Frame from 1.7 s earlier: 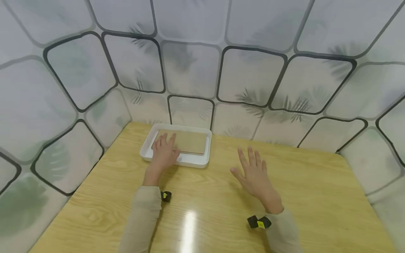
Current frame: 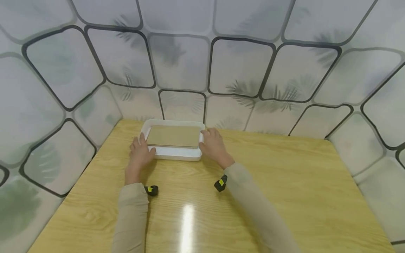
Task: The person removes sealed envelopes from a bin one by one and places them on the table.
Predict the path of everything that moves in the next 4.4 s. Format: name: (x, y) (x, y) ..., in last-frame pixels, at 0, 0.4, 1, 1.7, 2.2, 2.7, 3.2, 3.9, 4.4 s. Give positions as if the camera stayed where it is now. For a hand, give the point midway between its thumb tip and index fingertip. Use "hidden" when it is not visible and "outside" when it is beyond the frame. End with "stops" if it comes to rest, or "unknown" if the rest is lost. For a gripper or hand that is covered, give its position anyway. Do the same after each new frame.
right hand: (201, 137) (192, 136) (187, 141) (188, 148) (188, 146) (189, 143) (194, 136) (195, 136) (204, 133)

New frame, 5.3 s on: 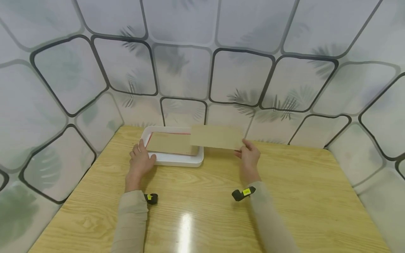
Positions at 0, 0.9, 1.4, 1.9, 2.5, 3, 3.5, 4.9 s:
brown paper envelope: (216, 137) (232, 148) (233, 147) stops
right hand: (242, 144) (255, 154) (257, 153) (261, 150) (263, 149) (264, 150) (263, 148) (202, 145)

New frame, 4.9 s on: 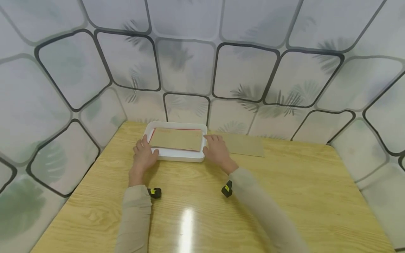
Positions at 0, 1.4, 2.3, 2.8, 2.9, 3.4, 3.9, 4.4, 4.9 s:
brown paper envelope: (177, 138) (177, 138) (177, 141) (177, 140) (177, 139) (175, 139) (176, 139) (180, 139) (187, 142)
right hand: (205, 141) (197, 149) (198, 152) (196, 152) (196, 151) (197, 147) (195, 143) (199, 141) (211, 144)

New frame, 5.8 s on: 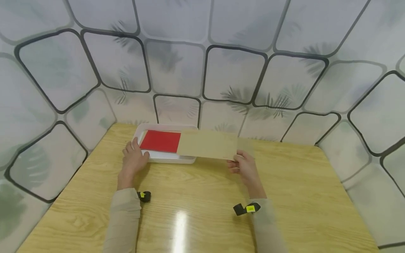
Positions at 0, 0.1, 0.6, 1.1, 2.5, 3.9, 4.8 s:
brown paper envelope: (208, 145) (210, 148) (229, 151) (234, 159) (229, 158) stops
right hand: (233, 154) (236, 156) (254, 163) (264, 171) (256, 163) (260, 161) (252, 157)

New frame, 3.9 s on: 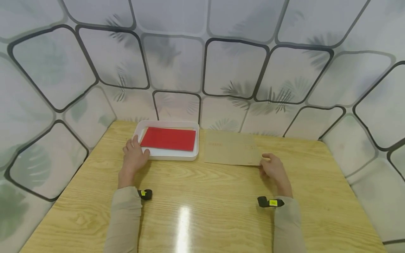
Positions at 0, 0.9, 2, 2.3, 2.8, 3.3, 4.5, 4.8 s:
left hand: (141, 143) (141, 143) (130, 143) stops
right hand: (262, 158) (253, 154) (197, 144) (190, 145) (189, 150) stops

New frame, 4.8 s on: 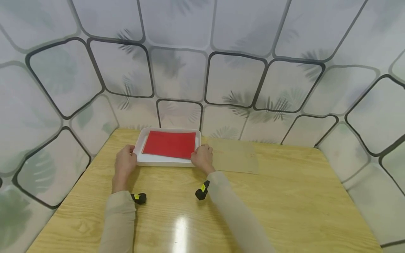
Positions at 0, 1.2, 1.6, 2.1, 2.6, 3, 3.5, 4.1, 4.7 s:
red envelope: (170, 145) (185, 147) (192, 146) (207, 146) (220, 154) (228, 154) (239, 157) (239, 163) (232, 168)
right hand: (194, 156) (210, 149) (216, 151) (232, 153) (244, 165) (253, 164) (265, 167) (266, 172) (260, 174)

